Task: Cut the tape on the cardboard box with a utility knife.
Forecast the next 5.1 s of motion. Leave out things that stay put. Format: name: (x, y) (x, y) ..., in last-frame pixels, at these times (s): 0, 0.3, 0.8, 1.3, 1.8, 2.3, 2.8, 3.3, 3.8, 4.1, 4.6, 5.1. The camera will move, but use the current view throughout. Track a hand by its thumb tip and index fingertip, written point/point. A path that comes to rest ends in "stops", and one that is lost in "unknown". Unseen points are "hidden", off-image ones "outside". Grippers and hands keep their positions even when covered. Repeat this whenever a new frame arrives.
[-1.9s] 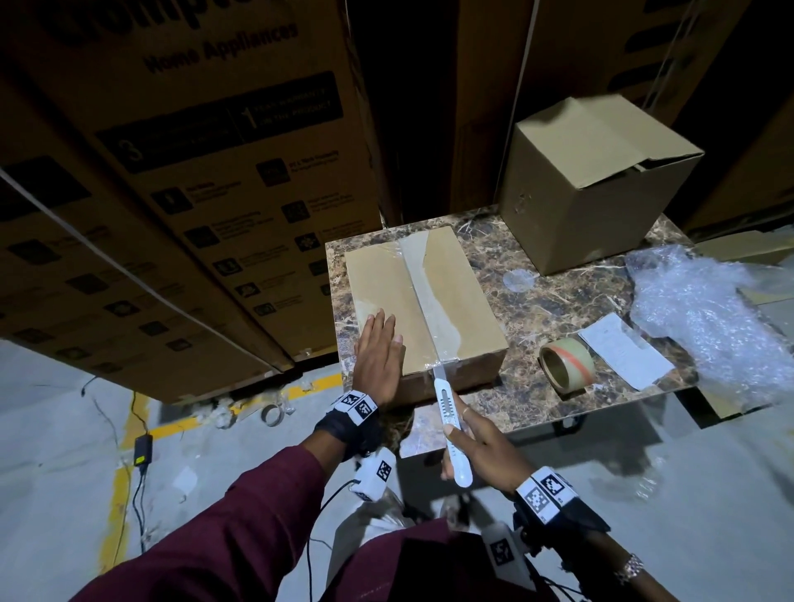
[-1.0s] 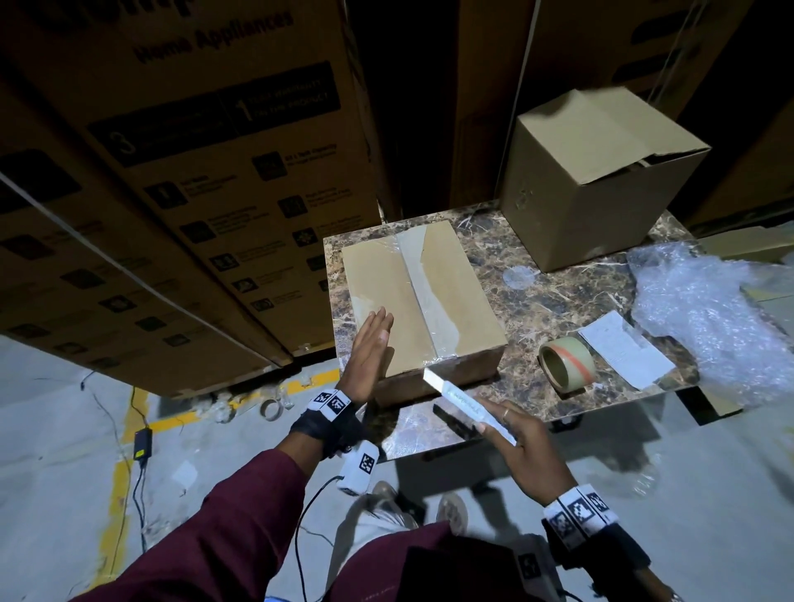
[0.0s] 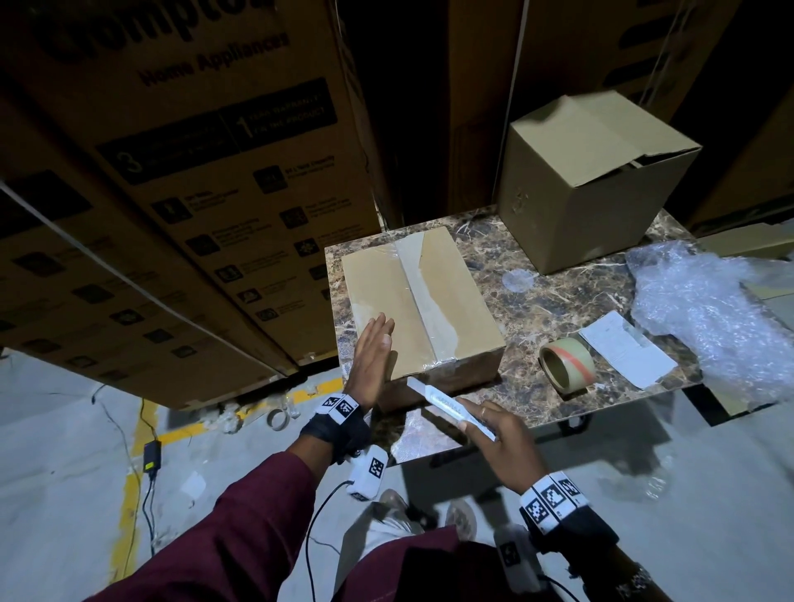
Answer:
white utility knife: (452, 408) (456, 405) (445, 400) (450, 388) (466, 397) (482, 400) (488, 333) (472, 285) (432, 251) (424, 236) (426, 241) (479, 282)
left hand: (388, 336)/(391, 319) (391, 338)/(391, 318) (400, 344)/(392, 320) (398, 344)/(392, 320) (401, 345)/(391, 320) (405, 347)/(392, 320) (406, 351)/(391, 319) (435, 362)/(405, 322) (443, 364)/(408, 329) (450, 359)/(409, 332) (464, 343)/(405, 324) (389, 357)/(394, 290)
right hand: (462, 421)/(457, 394) (464, 417)/(461, 392) (452, 414)/(452, 390) (459, 405)/(460, 389) (477, 413)/(475, 412) (487, 418)/(480, 405) (495, 354)/(484, 350) (468, 295)/(473, 295) (442, 262)/(435, 251) (433, 248)/(421, 227) (439, 249)/(429, 229) (492, 298)/(497, 266)

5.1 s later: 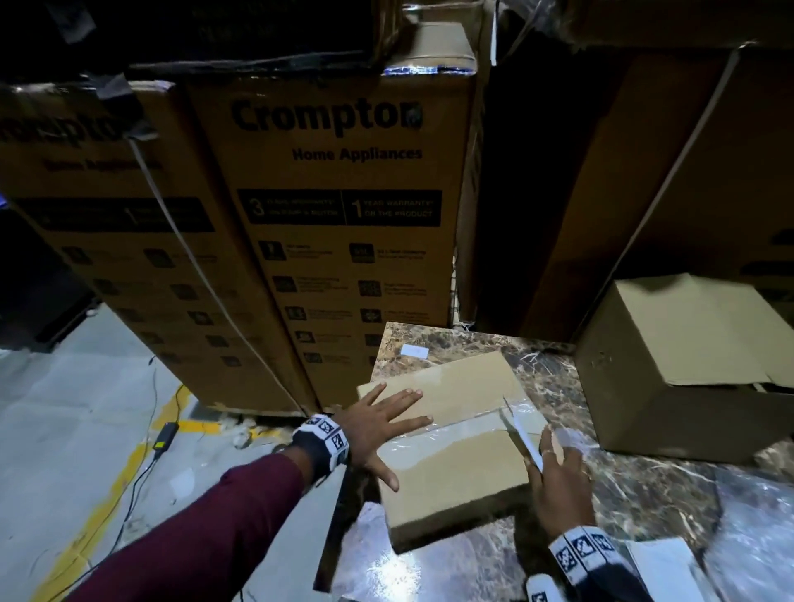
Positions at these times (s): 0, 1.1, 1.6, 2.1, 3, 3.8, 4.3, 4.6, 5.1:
white utility knife: (524, 438) (486, 383) (511, 458) (496, 479) (507, 596) (519, 581) (510, 579) (527, 576) (490, 566)
left hand: (397, 483)/(430, 412) (416, 483)/(431, 432) (415, 427)/(418, 395) (417, 418)/(423, 384) (434, 482)/(429, 434) (422, 500)/(427, 449) (409, 516)/(418, 463) stops
right hand: (532, 464)/(551, 429) (498, 388)/(481, 362) (527, 487)/(529, 441) (501, 504)/(512, 468) outside/(506, 601) (514, 593)/(513, 588) (504, 597)/(506, 591) (524, 592)/(524, 585) (481, 576)/(483, 565)

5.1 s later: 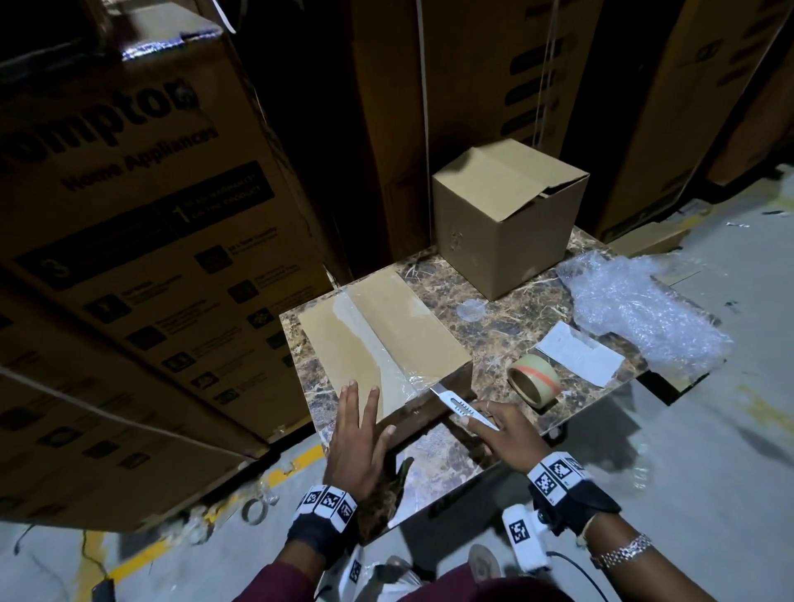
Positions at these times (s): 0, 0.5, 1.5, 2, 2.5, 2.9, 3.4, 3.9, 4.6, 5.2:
white utility knife: (464, 408) (448, 414) (465, 423) (450, 417) (433, 403) (413, 386) (402, 366) (395, 365) (397, 369) (397, 376)
left hand: (389, 424)/(375, 388) (388, 422)/(375, 386) (389, 418)/(376, 388) (382, 412)/(375, 390) (376, 414)/(371, 387) (367, 411)/(362, 381) (363, 407)/(359, 378) stops
right hand: (462, 418)/(459, 412) (447, 422)/(443, 417) (470, 435)/(462, 427) (453, 427)/(442, 419) (440, 417)/(452, 430) (418, 397)/(412, 380) (403, 370)/(407, 373) (400, 369)/(408, 377) (398, 373)/(405, 376) (395, 379)/(405, 380)

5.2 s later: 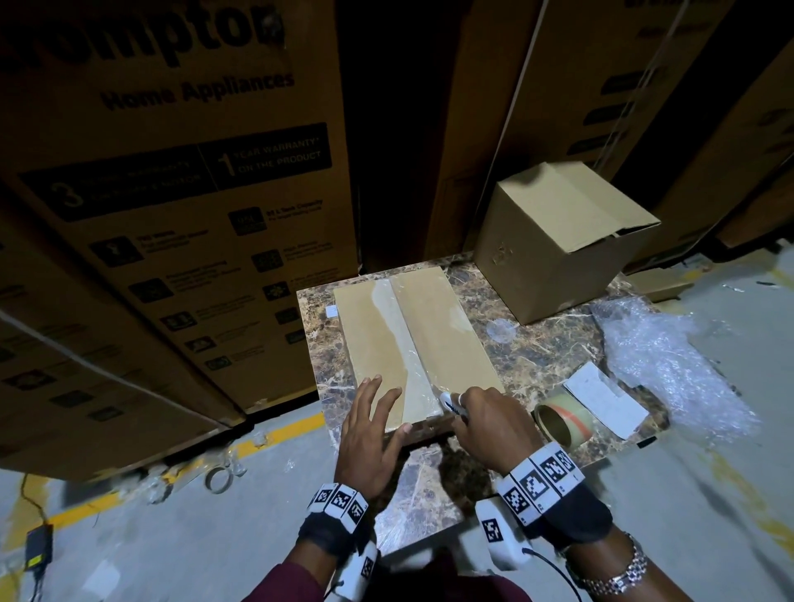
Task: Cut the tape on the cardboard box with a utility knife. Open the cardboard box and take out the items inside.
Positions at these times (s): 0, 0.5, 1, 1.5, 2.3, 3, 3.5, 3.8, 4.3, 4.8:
white utility knife: (454, 406) (463, 428) (503, 431) (596, 378) (568, 398) (587, 398) stops
taped cardboard box with torn top: (416, 356) (416, 356) (416, 356) (404, 352) (397, 356) (398, 352) (403, 352) (408, 354) (410, 353) (404, 356)
left hand: (404, 421)/(400, 393) (405, 421)/(401, 393) (407, 417)/(397, 391) (481, 369)/(460, 344) (554, 373)/(522, 350) (445, 415)/(413, 351) (430, 408)/(426, 356) (421, 407)/(428, 360) (377, 394)/(371, 357) (359, 385)/(313, 375)
right hand: (456, 411)/(464, 412) (462, 437)/(470, 439) (497, 448)/(507, 439) (594, 395)/(598, 387) (570, 418)/(571, 403) (475, 409)/(459, 362) (455, 404)/(444, 358) (469, 398)/(456, 369) (509, 364)/(505, 324) (484, 365)/(495, 334)

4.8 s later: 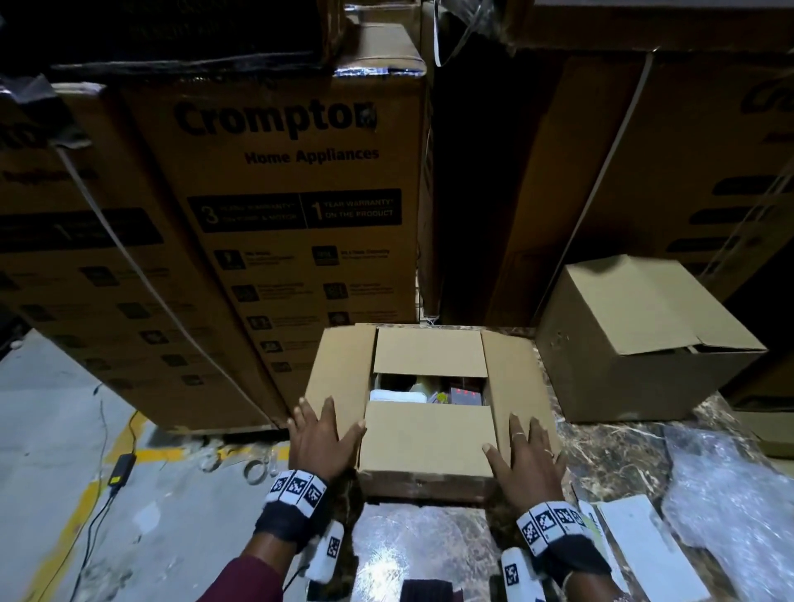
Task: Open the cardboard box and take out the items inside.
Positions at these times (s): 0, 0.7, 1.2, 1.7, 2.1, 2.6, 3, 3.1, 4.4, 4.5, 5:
taped cardboard box with torn top: (428, 412) (421, 395) (422, 394) (421, 413) (423, 408) (422, 411) (423, 411) (420, 408) (419, 373) (418, 368) (418, 360)
left hand: (359, 420)/(327, 397) (369, 400)/(355, 373) (381, 365)/(375, 352) (404, 491)/(398, 427) (405, 460)/(399, 447) (403, 423)/(371, 382) (420, 468)/(360, 384) (419, 467)/(356, 385) (410, 426)/(352, 356) (410, 418)/(351, 349) (412, 413)/(351, 347)
right hand: (489, 445)/(513, 418) (476, 406)/(484, 376) (457, 388)/(463, 394) (446, 500)/(441, 436) (441, 472)/(437, 455) (447, 425)/(446, 423) (447, 383)/(447, 350) (445, 367)/(447, 329) (438, 302)/(430, 298) (438, 298)/(428, 293) (428, 298)/(428, 294)

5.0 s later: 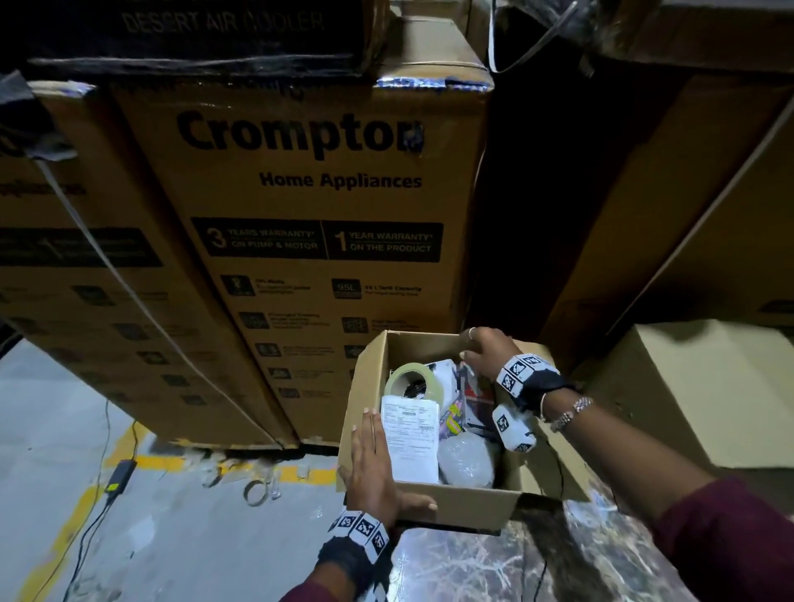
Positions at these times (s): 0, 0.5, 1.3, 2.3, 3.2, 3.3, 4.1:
taped cardboard box with torn top: (447, 425) (438, 445) (436, 451) (442, 444) stops
printed paper slip: (411, 438) (411, 438) (410, 434) (455, 598) (342, 546) (335, 545) (378, 526)
blank white paper slip: hidden hidden hidden (412, 486) (399, 468) (392, 458) (447, 462)
left hand: (440, 509)/(370, 411) (423, 527)/(365, 434) (405, 522)/(360, 457) (442, 584)/(456, 570) (327, 545)/(310, 515) (316, 541)/(300, 513) (350, 503)/(344, 478)
right hand: (464, 352)/(465, 346) (430, 421)/(433, 400) (418, 426)/(412, 401) (480, 592)/(484, 540) (396, 467)/(406, 434) (388, 472)/(397, 438) (489, 509)/(496, 486)

